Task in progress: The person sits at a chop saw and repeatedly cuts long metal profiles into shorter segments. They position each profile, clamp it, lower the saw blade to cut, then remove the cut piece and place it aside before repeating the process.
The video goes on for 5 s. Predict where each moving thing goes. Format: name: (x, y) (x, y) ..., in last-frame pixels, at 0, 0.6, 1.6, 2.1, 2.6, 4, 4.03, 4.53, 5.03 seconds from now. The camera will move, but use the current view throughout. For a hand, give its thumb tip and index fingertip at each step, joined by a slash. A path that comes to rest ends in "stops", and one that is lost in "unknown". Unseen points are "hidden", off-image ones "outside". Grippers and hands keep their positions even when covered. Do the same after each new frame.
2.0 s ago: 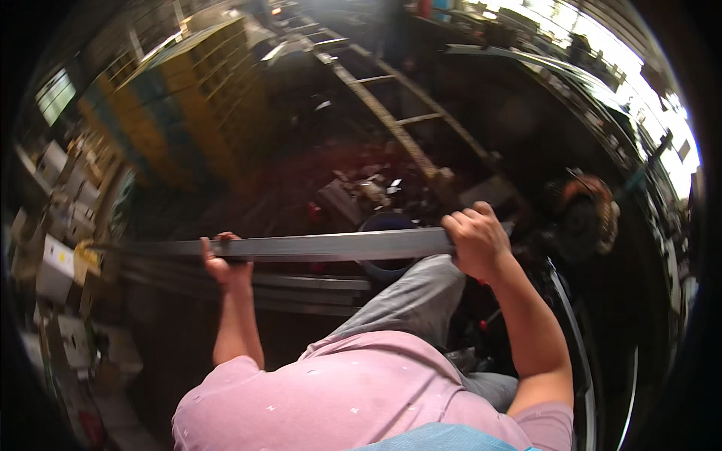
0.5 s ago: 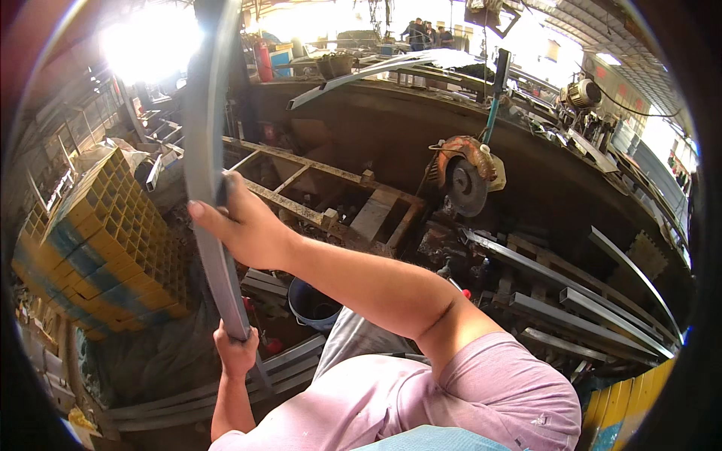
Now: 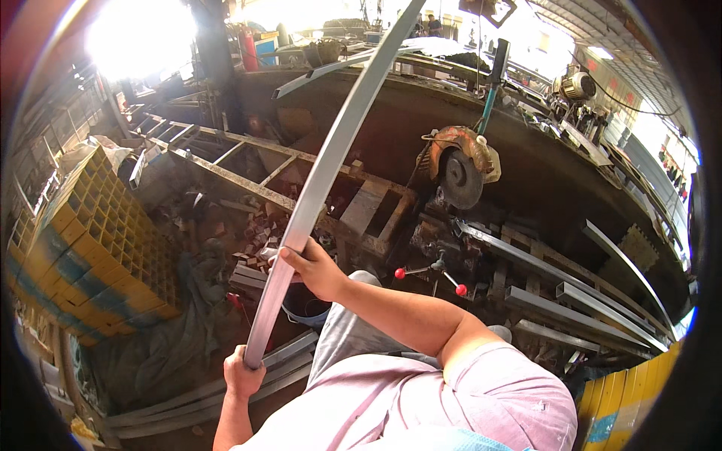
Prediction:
long grey square metal tube: (322, 180) (319, 218) (314, 167) (317, 129) (364, 76) hidden hidden hidden hidden
left hand: (258, 361)/(251, 354) (207, 426)/(199, 419) (240, 342)/(223, 329) (225, 273)/(211, 264) (358, 106)/(342, 85) (318, 377)/(311, 377) (319, 377)/(311, 378) (305, 358)/(301, 353) (289, 363)/(286, 360)
right hand: (280, 248)/(280, 246) (316, 206)/(307, 218) (257, 248)/(256, 260) (331, 265)/(326, 264) (395, 311)/(389, 310) (405, 321)/(403, 317) (406, 320)/(404, 317) (413, 304)/(412, 303) (400, 296)/(402, 297)

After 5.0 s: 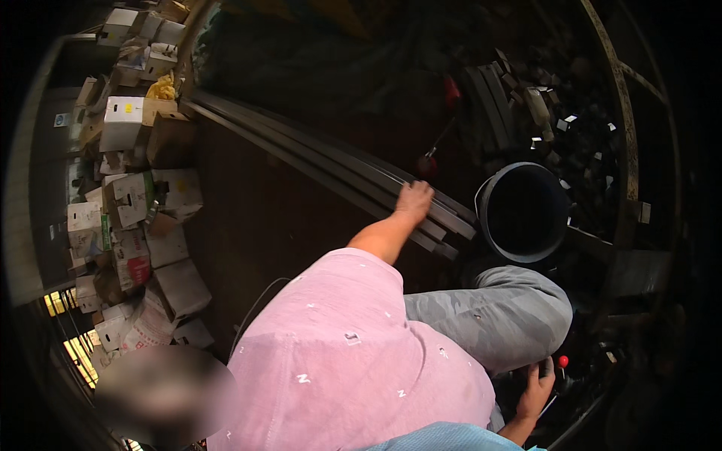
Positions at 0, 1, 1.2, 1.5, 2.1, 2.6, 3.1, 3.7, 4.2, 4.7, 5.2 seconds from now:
long grey square metal tube: (333, 160) (332, 172) (318, 153) (287, 181) (301, 220) (473, 190) (586, 303) (619, 206) (645, 186) (684, 169) hidden
left hand: (421, 202)/(423, 195) (382, 192)/(383, 194) (391, 169)/(397, 171) (424, 200)/(439, 202) (266, 139)/(291, 143) (193, 98)/(207, 82) (188, 223)/(225, 159) (250, 175)/(282, 154) (281, 158)/(293, 157) (441, 195)/(454, 157) (424, 81)/(424, 35)
right hand: (536, 360)/(537, 350) (542, 374)/(555, 359) (533, 357)/(561, 332) (461, 277)/(477, 228) (570, 383)/(579, 372) unknown

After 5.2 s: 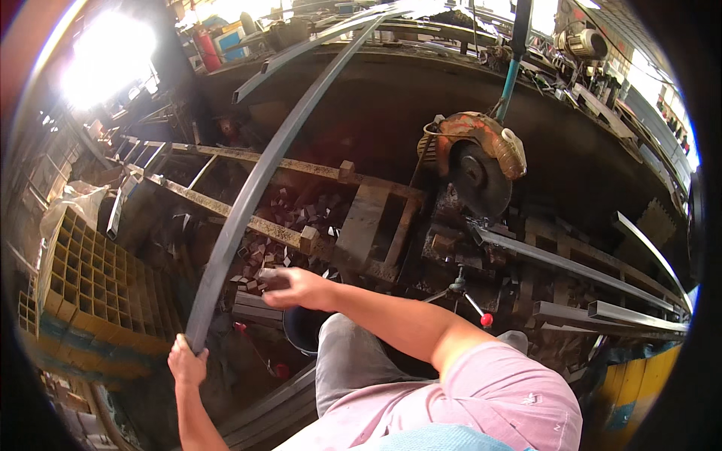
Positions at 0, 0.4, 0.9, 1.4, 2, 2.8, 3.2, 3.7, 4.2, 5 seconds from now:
long grey square metal tube: (271, 158) (282, 82) (382, 42) stops
long grey square metal tube: (578, 268) (578, 268) (578, 268) (578, 268) (592, 273) (577, 265) (594, 276) (578, 277) (512, 280) (429, 331)
left hand: (203, 352)/(183, 338) (225, 167)/(205, 148) (378, 265)/(372, 246) (359, 357)/(344, 350) (378, 321)/(369, 315) (378, 321)/(370, 322) (511, 276)/(524, 254) (432, 252)/(435, 218) (248, 256)/(248, 234) (282, 375)/(276, 358)
right hand: (266, 298)/(265, 287) (406, 333)/(400, 322) (440, 353)/(431, 343) (548, 332)/(538, 329) (559, 250)/(545, 253) (559, 258)/(553, 260) (553, 258)/(543, 263) (583, 274)/(568, 258) (525, 272)/(506, 266) (410, 326)/(383, 331)

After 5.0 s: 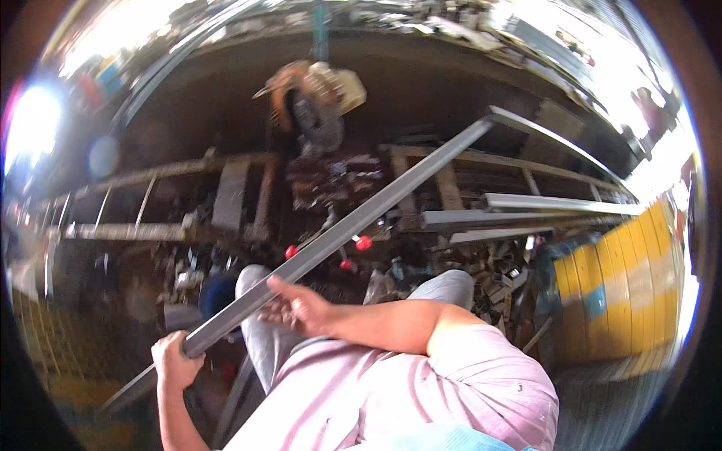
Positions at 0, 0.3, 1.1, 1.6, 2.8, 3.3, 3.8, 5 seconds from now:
long grey square metal tube: (296, 267) (247, 329) (233, 415) (226, 390) (245, 432) (252, 425) hidden hidden
shiny hollow square metal tube: (570, 205) (570, 205) (570, 205) (570, 205) (570, 205) (570, 205) (570, 205) (550, 197)
left hand: (200, 358)/(187, 342) (196, 400)/(186, 383) (243, 430)/(235, 413) (237, 439)/(221, 433) (258, 419)/(255, 415) (265, 398)/(253, 399) (225, 322)/(222, 335) (266, 293)/(255, 300)
right hand: (277, 269)/(259, 283) (358, 193)/(331, 209) (381, 89)/(353, 99) (293, 189)/(286, 205) (333, 258)/(326, 270) (337, 274)/(334, 282) (439, 228)/(424, 235) (513, 201)/(501, 200)

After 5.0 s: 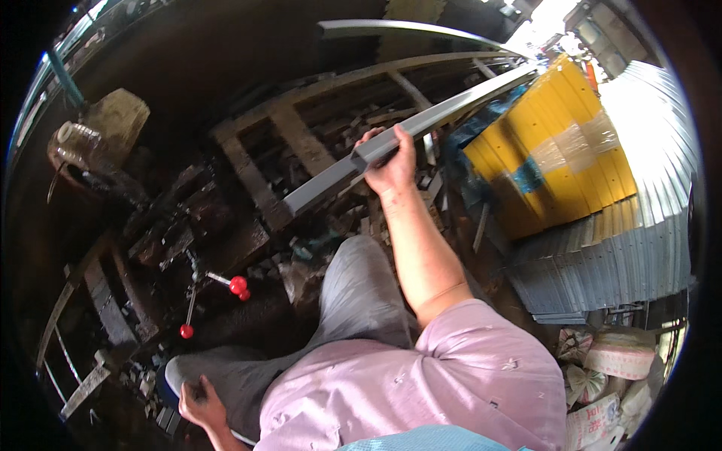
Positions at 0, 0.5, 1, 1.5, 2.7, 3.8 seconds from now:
long grey square metal tube: (389, 147) (389, 147) (418, 123) (424, 85) (371, 86) (286, 118)
shiny hollow square metal tube: (451, 107) (447, 114) (424, 88) stops
left hand: (201, 377)/(199, 390) (301, 252)/(288, 223) (294, 198)/(293, 180) (282, 163)/(279, 146) (244, 168)/(240, 146) (191, 334)/(182, 331)
right hand: (398, 125)/(381, 129) (413, 140)/(365, 145) (397, 169)/(365, 178) (349, 114)/(324, 114) (332, 104)/(316, 108) (254, 128)/(254, 146)

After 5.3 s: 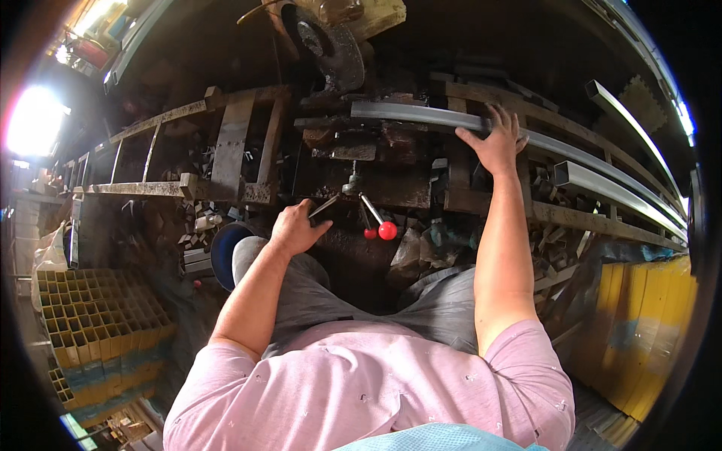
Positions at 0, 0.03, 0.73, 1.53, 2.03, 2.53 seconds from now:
left hand: (329, 223)/(309, 210) (329, 222)/(310, 209) (330, 229)/(312, 209) (329, 218)/(321, 203) (410, 250)/(410, 231) (409, 250)/(404, 235)
right hand: (458, 127)/(484, 113) (455, 132)/(482, 112) (456, 131)/(478, 118) (453, 131)/(476, 118) (454, 138)/(478, 117) (456, 144)/(481, 114)

